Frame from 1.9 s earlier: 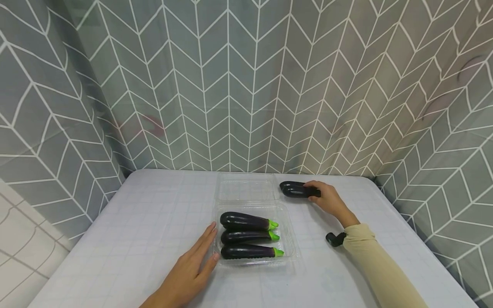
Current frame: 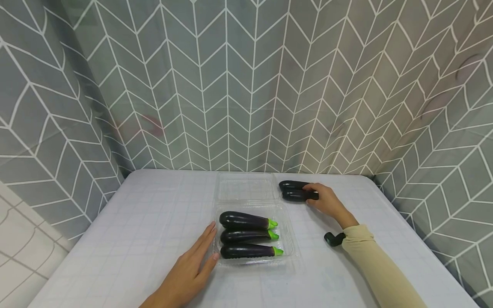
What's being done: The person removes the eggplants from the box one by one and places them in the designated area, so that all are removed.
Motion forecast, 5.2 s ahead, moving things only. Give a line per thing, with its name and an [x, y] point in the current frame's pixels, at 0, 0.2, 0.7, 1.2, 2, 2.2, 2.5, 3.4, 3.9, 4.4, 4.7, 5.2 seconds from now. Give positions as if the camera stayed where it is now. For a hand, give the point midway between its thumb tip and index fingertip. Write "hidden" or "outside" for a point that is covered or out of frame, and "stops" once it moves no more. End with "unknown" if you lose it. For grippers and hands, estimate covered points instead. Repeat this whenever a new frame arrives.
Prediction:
right hand: [306, 196] [306, 196] [308, 191] [305, 189] [291, 192] [285, 196] [280, 201] [268, 211] [258, 218] [252, 222] stops

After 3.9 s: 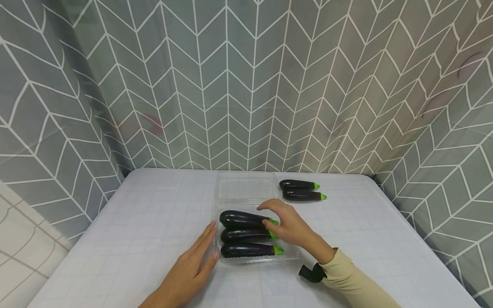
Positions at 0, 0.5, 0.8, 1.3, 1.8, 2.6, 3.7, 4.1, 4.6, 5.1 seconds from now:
dark purple eggplant with green stem: [246, 220] [246, 220] [247, 220] [246, 221] [247, 221] [247, 220] [255, 210] [259, 207] [267, 203] [278, 200]
right hand: [258, 218] [252, 221] [251, 223] [251, 224] [252, 224] [253, 220] [262, 211] [266, 209] [275, 205] [286, 202]

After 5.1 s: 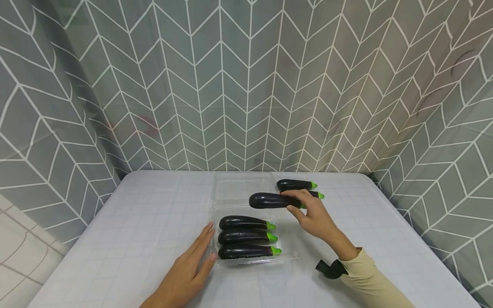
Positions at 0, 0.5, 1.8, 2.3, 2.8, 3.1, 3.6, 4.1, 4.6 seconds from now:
dark purple eggplant with green stem: [275, 200] [283, 198] [297, 191] [300, 194] [301, 195] [302, 196] [302, 200] stops
right hand: [283, 202] [292, 199] [306, 193] [309, 194] [312, 196] [312, 197] [312, 200] stops

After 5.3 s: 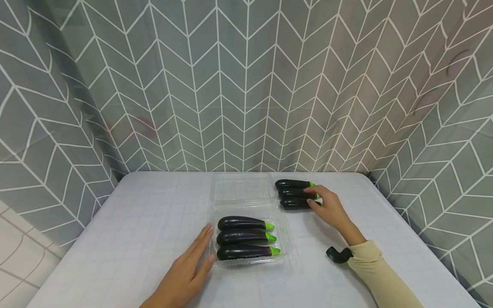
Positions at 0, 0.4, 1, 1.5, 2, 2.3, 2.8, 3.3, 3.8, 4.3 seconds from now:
right hand: [307, 197] [298, 197] [285, 204] [272, 215] [263, 223] [256, 230] [251, 236] stops

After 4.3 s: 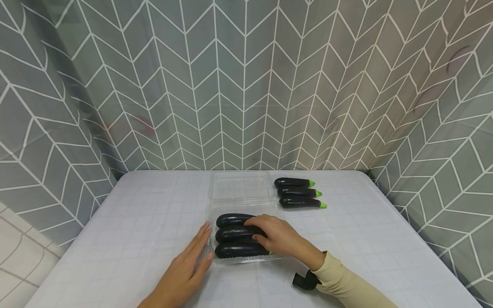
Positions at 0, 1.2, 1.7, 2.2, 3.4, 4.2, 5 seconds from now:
dark purple eggplant with green stem: [243, 234] [246, 227] [250, 220] [256, 214] [274, 211] [284, 209] [293, 204]
right hand: [248, 233] [251, 228] [256, 221] [263, 216] [281, 214] [292, 211] [302, 207]

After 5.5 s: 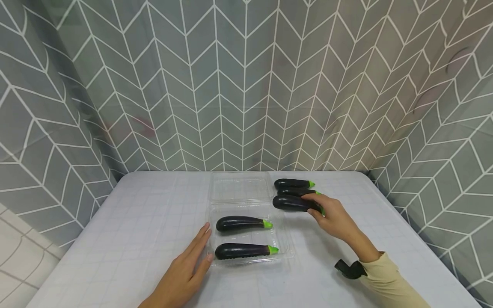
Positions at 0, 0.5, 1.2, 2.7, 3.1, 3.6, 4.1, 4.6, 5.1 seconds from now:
dark purple eggplant with green stem: [297, 204] [302, 202] [304, 209] [305, 213] stops
right hand: [305, 206] [311, 205] [312, 210] [311, 212] [311, 208] [301, 205] [284, 207] [269, 215] [253, 222]

